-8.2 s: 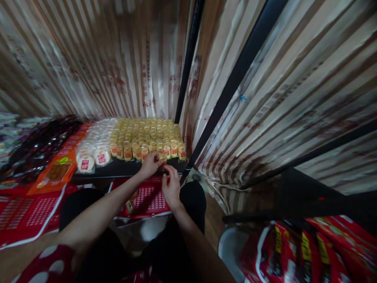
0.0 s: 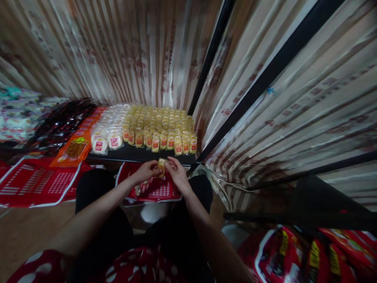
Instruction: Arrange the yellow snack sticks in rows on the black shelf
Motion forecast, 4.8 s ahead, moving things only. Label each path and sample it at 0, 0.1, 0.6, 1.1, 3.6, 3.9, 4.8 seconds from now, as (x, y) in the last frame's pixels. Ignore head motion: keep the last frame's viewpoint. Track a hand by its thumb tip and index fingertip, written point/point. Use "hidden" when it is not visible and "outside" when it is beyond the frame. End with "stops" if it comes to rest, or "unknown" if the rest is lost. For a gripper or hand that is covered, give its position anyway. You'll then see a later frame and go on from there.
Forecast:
yellow snack stick packet: (161, 166) (162, 157) (170, 147) stops
yellow snack stick packet: hidden hidden hidden hidden (144, 175) (145, 178) (158, 148)
left hand: (163, 171)/(162, 169) (163, 162)/(163, 160) (169, 150)/(167, 147) (170, 151)/(168, 151) (146, 174)/(147, 179) (143, 174)/(142, 179) (157, 149)/(156, 143)
right hand: (166, 164)/(167, 159) (169, 164)/(171, 157) (177, 159)/(174, 153) (180, 158)/(179, 149) (151, 177)/(146, 175) (151, 178)/(150, 172) (165, 160)/(164, 151)

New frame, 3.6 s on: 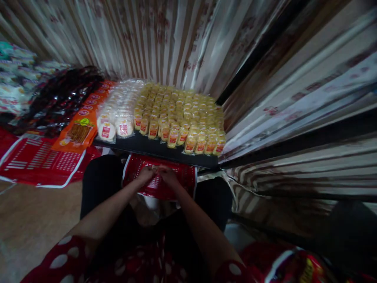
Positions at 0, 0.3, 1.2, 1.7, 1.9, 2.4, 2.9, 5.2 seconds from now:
yellow snack stick packet: (154, 168) (157, 176) (176, 146) (183, 141) stops
left hand: (156, 168)/(156, 173) (155, 171)/(153, 176) (175, 146)/(174, 138) (181, 142)/(179, 133) (181, 142)/(179, 138) (180, 144)/(180, 142) (171, 143)/(173, 136) (156, 166)/(155, 166)
right hand: (161, 171)/(156, 168) (162, 175)/(161, 167) (183, 161)/(184, 150) (190, 157)/(189, 145) (191, 157)/(191, 145) (187, 156)/(185, 143) (186, 156)/(185, 143) unknown

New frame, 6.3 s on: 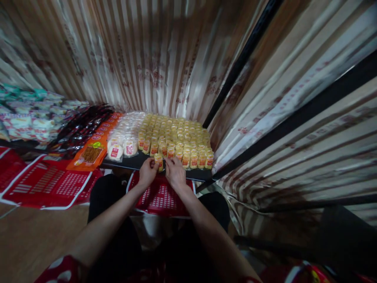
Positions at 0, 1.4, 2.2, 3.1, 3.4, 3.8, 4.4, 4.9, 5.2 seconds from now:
yellow snack stick packet: (158, 161) (172, 155) stops
left hand: (158, 163)/(157, 161) (164, 156)/(162, 148) (164, 155)/(164, 151) (163, 157)/(164, 154) (163, 157)/(165, 155) (161, 160)/(164, 156) (156, 162)/(160, 156) (154, 166)/(160, 161) (156, 170)/(162, 164)
right hand: (167, 164)/(164, 156) (176, 160)/(172, 154) (171, 167)/(169, 158) (169, 169)/(165, 159) (168, 168)/(165, 158) (169, 169)/(164, 159) (177, 173)/(174, 163) (175, 171)/(174, 161) (178, 169)/(178, 159)

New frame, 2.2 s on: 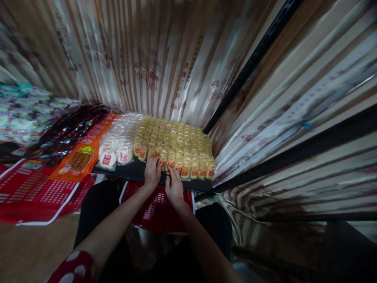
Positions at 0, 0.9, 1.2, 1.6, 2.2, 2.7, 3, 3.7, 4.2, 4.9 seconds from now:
left hand: (162, 163)/(162, 159) (161, 166)/(162, 162) (161, 166)/(162, 163) (158, 169)/(161, 164) (153, 171)/(157, 165) (150, 177)/(157, 171) (152, 181)/(160, 175) (158, 174)/(166, 171) (161, 173)/(167, 172) (156, 162)/(158, 162)
right hand: (169, 177)/(167, 167) (167, 179)/(163, 168) (166, 178)/(163, 167) (167, 180)/(162, 169) (176, 185)/(173, 174) (173, 183)/(173, 171) (177, 180)/(177, 169) (183, 175)/(189, 167) (168, 154)/(167, 145) (156, 128)/(159, 125)

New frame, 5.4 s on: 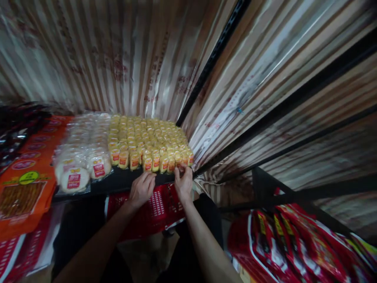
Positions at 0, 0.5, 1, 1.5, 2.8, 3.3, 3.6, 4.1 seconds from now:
yellow snack stick packet: (190, 159) (190, 156) (190, 155) (191, 156) (141, 159) (146, 147) (147, 157) (138, 159)
left hand: (153, 179)/(156, 175) (152, 181)/(156, 179) (151, 179)/(155, 177) (151, 179)/(154, 177) (128, 173)/(130, 167) (143, 177)/(148, 168) (145, 176)/(150, 168) (132, 175)/(137, 172)
right hand: (178, 169)/(180, 166) (191, 158)/(193, 150) (191, 157)/(192, 150) (192, 155)/(193, 152) (146, 153)/(143, 148) (152, 146)/(152, 141) (152, 155)/(150, 151) (146, 156)/(143, 154)

